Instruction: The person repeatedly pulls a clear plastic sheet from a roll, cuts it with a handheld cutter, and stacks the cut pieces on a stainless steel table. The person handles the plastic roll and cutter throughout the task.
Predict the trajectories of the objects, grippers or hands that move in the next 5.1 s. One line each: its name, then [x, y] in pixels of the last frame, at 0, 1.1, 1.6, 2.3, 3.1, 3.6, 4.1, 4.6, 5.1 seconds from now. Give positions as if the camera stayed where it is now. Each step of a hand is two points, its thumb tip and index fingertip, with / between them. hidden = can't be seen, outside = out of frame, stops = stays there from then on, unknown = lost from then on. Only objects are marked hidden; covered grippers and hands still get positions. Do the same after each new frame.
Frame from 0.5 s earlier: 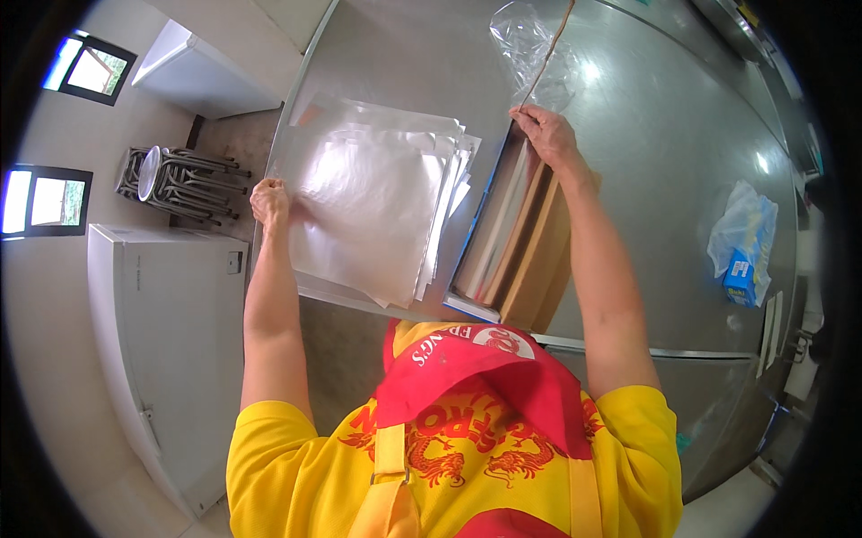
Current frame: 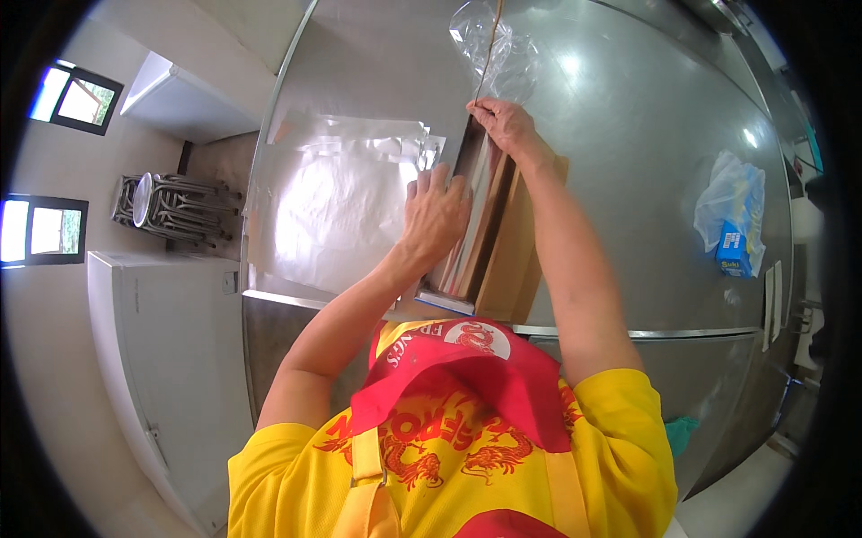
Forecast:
aluminum foil sheet: hidden [395, 166] [332, 152] [341, 205] [337, 202] hidden hidden hidden hidden
aluminum foil sheet: hidden hidden hidden hidden [447, 205] [358, 153] [325, 194] [335, 230] [327, 222]
aluminum foil roll: [474, 215] [474, 214] [470, 215] [472, 215] [454, 214] [469, 212] stops
left hand: [463, 202]/[456, 182] [325, 78]/[328, 84] [222, 59]/[231, 73] [257, 186]/[249, 190] [440, 166]/[436, 158] [256, 63]/[263, 68] [252, 188]/[253, 193] [266, 189]/[258, 188] [462, 187]/[447, 176]

